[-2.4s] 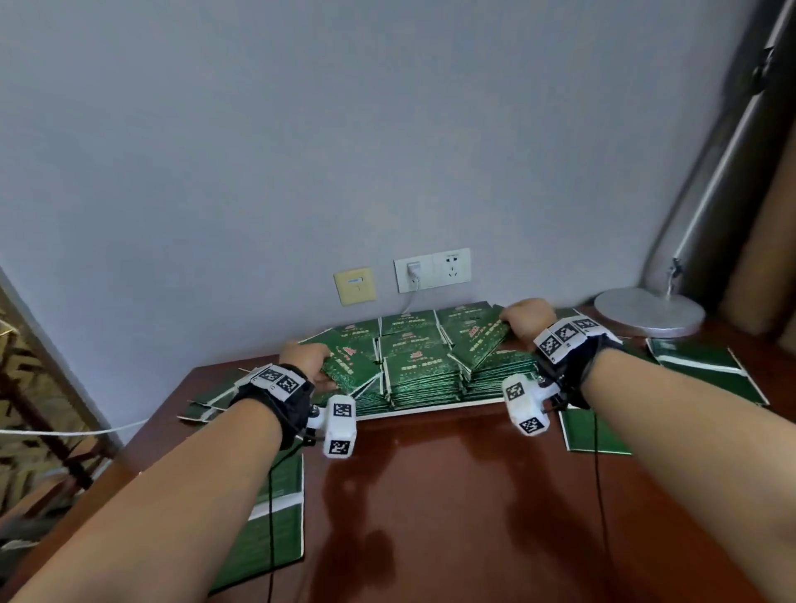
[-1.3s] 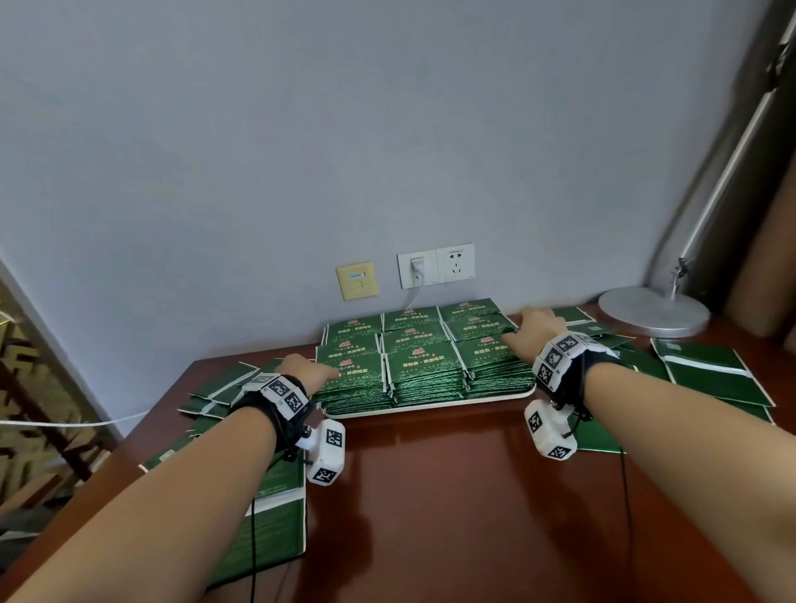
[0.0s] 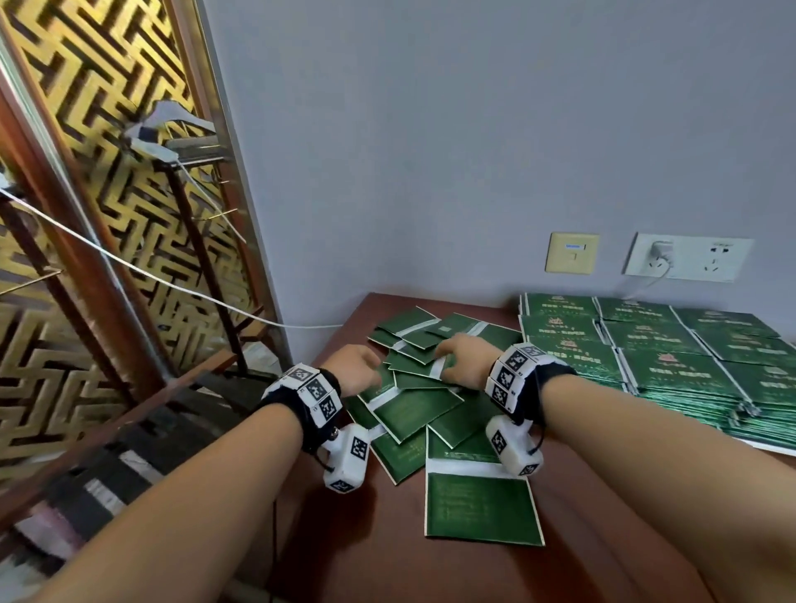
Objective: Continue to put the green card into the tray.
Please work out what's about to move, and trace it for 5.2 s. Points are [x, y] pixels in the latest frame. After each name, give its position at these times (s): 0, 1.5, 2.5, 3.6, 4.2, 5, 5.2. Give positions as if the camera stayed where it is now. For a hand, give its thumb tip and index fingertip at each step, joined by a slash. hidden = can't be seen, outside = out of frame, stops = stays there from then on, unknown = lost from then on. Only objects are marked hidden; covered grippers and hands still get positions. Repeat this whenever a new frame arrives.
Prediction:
green card: [410, 405] [390, 385] [367, 432] [375, 464] [421, 441] [561, 312] [557, 316]
green card: [423, 369] [425, 370] [450, 419] [471, 443] [520, 416] [755, 326] [752, 331]
left hand: [382, 381]/[380, 365] [368, 377]/[364, 369] [365, 417]/[362, 386] [374, 473]/[363, 437] [410, 428]/[412, 406] [536, 306]/[538, 290] [533, 305]/[537, 293]
right hand: [444, 371]/[434, 355] [459, 389]/[452, 391] [454, 394]/[424, 366] [489, 455]/[472, 404] [542, 401]/[526, 380] outside/[771, 302] outside/[783, 308]

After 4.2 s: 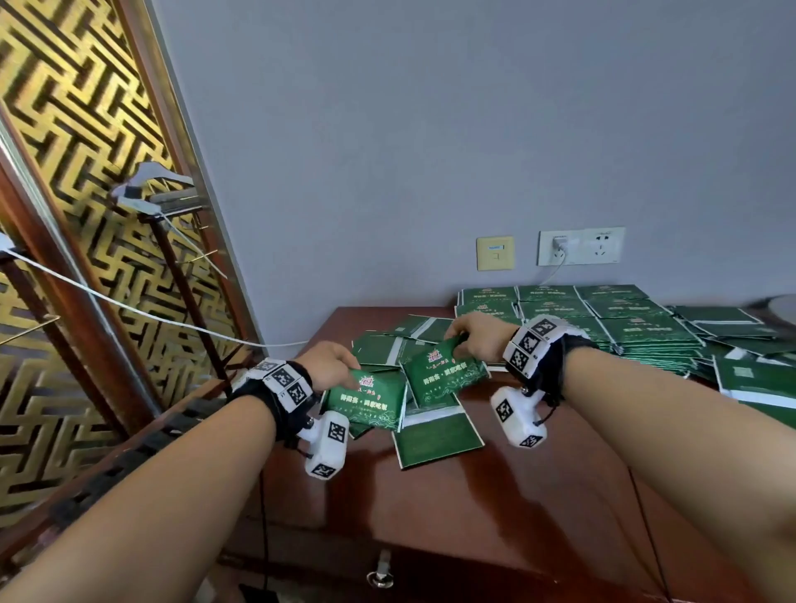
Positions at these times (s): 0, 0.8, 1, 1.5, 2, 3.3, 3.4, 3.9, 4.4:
green card: [368, 398] [482, 297] [482, 302] [488, 306] stops
green card: [443, 372] [620, 289] [623, 294] [618, 304] stops
green card: hidden hidden hidden hidden hidden [371, 383] [371, 383] [369, 382] [369, 400]
green card: [437, 431] [437, 431] [437, 431] [437, 431] [437, 431] [437, 431] [437, 431] [441, 431] [461, 430]
left hand: [359, 389]/[360, 373] [462, 295]/[464, 283] [463, 296]/[466, 286] [471, 304]/[470, 293] [465, 305]/[464, 297] [367, 405]/[352, 385] [371, 409]/[354, 386] [356, 402]/[355, 394] [344, 426]/[344, 432]
right hand: [456, 356]/[445, 344] [646, 276]/[627, 269] [662, 283]/[640, 273] [647, 295]/[636, 290] [626, 291]/[615, 286] [414, 404]/[430, 374] [414, 409]/[429, 376] [426, 415]/[435, 371] [482, 404]/[480, 387]

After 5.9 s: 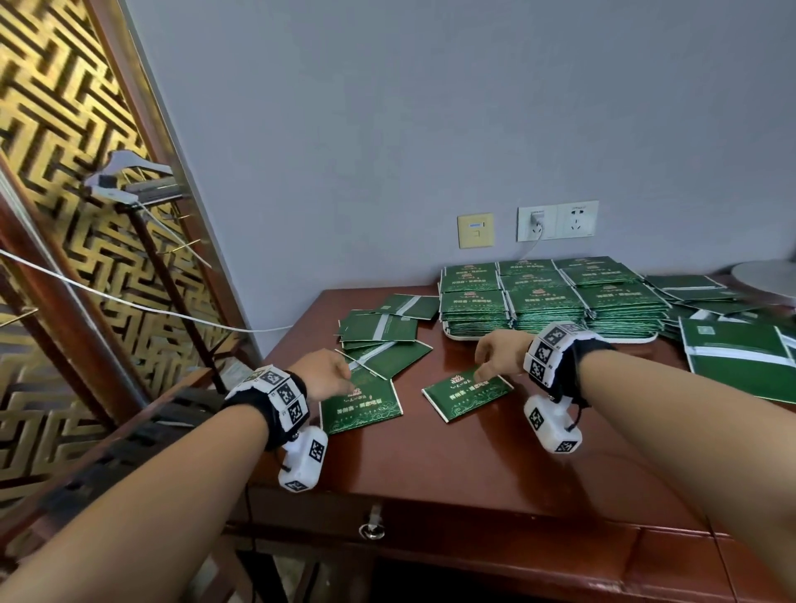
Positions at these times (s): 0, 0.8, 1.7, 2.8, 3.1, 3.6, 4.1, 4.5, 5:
green card: [359, 402] [374, 398] [470, 265] stops
green card: [468, 393] [474, 400] [551, 265] [579, 260] stops
green card: [379, 327] [379, 327] [379, 327] [379, 327] [379, 327] [379, 327] [379, 327] [357, 332] [360, 337]
left hand: [358, 388]/[350, 384] [350, 394]/[363, 374] [448, 265]/[452, 252] [452, 271]/[455, 262] [451, 267]/[453, 260] [400, 276]/[402, 268] [322, 327]/[330, 325] [324, 329]/[329, 327] [335, 327]/[342, 324]
right hand: [472, 377]/[478, 362] [473, 402]/[488, 371] [581, 262]/[568, 246] [612, 248]/[598, 247] [606, 251]/[601, 249] [517, 252]/[513, 246] [390, 315]/[383, 302] [348, 337]/[343, 319] [355, 336]/[345, 320]

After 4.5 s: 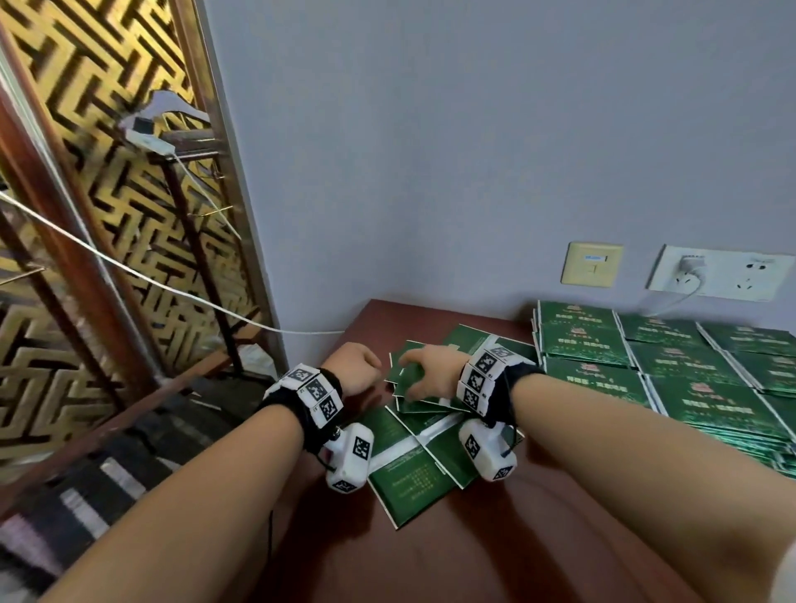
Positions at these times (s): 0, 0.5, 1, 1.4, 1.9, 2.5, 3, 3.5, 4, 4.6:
green card: hidden hidden hidden [423, 401] [407, 422] [453, 527] [476, 575] [488, 583] [567, 517] [678, 362]
green card: [413, 377] [416, 383] [416, 379] [422, 368] [481, 417] [573, 513] [592, 569] [598, 574] [681, 522] outside
left hand: [374, 375]/[381, 372] [389, 373]/[400, 372] [402, 374]/[406, 377] [419, 355]/[409, 362] [384, 408]/[376, 398] [422, 497]/[433, 485] [464, 566]/[442, 534] [479, 601]/[441, 565] [545, 520]/[523, 451] [656, 352]/[622, 325]
right hand: [407, 396]/[401, 363] [416, 394]/[403, 363] [410, 395]/[414, 371] [428, 375]/[404, 348] [472, 378]/[464, 390] [575, 492]/[569, 474] [625, 569]/[612, 523] outside/[632, 553] [728, 546]/[712, 501] outside

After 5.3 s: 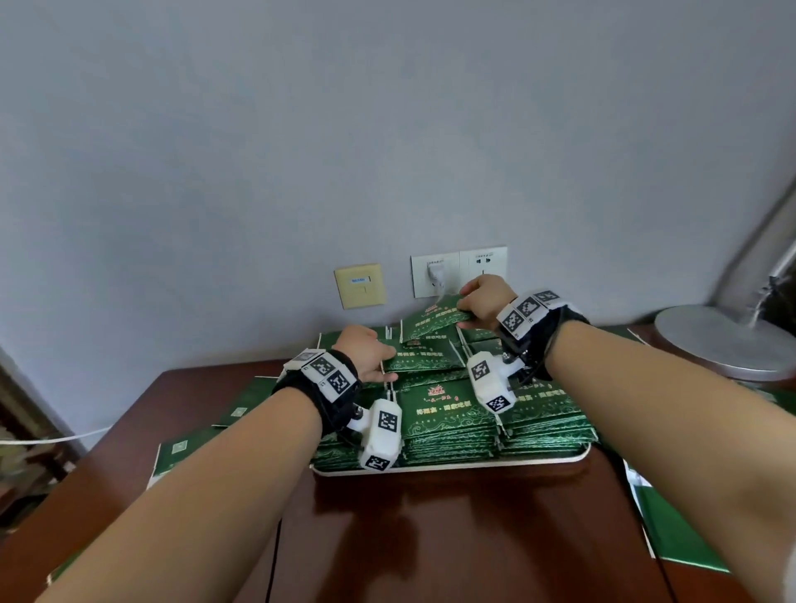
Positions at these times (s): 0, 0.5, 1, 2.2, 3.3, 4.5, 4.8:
green card: [437, 318] [424, 327] [421, 333] stops
green card: [190, 558] [190, 558] [190, 558] [190, 558] [190, 558] outside outside
green card: [184, 455] [184, 455] [184, 455] [184, 455] [181, 472] [320, 519] [398, 582]
left hand: [394, 354]/[391, 345] [406, 359]/[389, 342] [396, 349]/[388, 357] [86, 570]/[83, 554] [120, 521]/[120, 501] outside/[215, 592] outside
right hand: [461, 309]/[456, 299] [452, 327]/[448, 317] [457, 317]/[444, 319] [182, 506]/[190, 480] [176, 466]/[191, 413] [370, 518]/[331, 515] [439, 567]/[400, 570]

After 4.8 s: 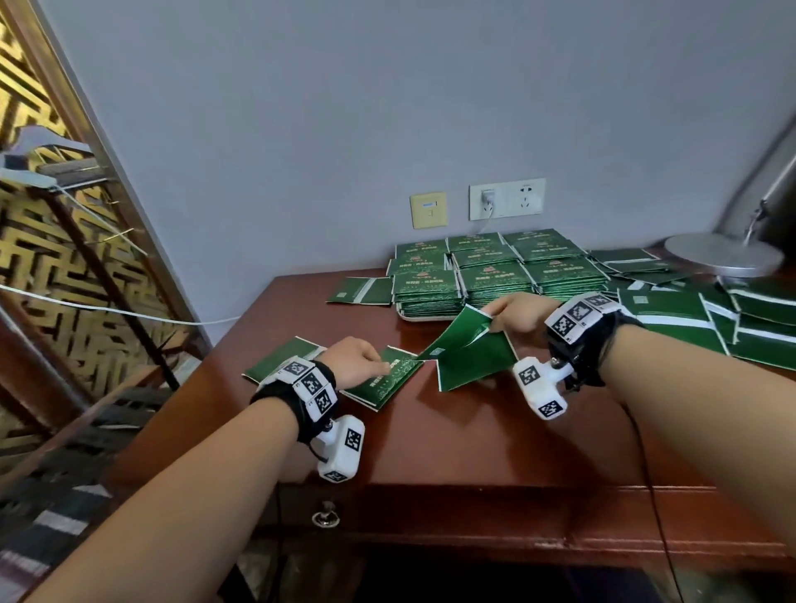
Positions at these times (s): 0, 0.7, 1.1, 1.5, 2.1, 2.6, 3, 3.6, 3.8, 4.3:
green card: [381, 377] [387, 378] [389, 376] [410, 331] [494, 260] [494, 265] [488, 272] stops
green card: [469, 348] [478, 379] [476, 380] [488, 339] [570, 251] [560, 271] stops
left hand: [392, 366]/[382, 371] [390, 377]/[355, 366] [392, 393]/[362, 379] [392, 333]/[388, 311] [470, 263]/[465, 254] [474, 266]/[464, 255] [466, 250]/[465, 247] [338, 293]/[337, 286] [305, 323]/[302, 315] [298, 356]/[284, 338]
right hand: [495, 336]/[472, 337] [499, 355]/[496, 349] [480, 385]/[499, 360] [504, 328]/[493, 313] [596, 241]/[589, 229] [579, 255]/[580, 242] [583, 240]/[581, 230] [437, 247]/[436, 238] [381, 276]/[377, 266] [341, 309]/[339, 296]

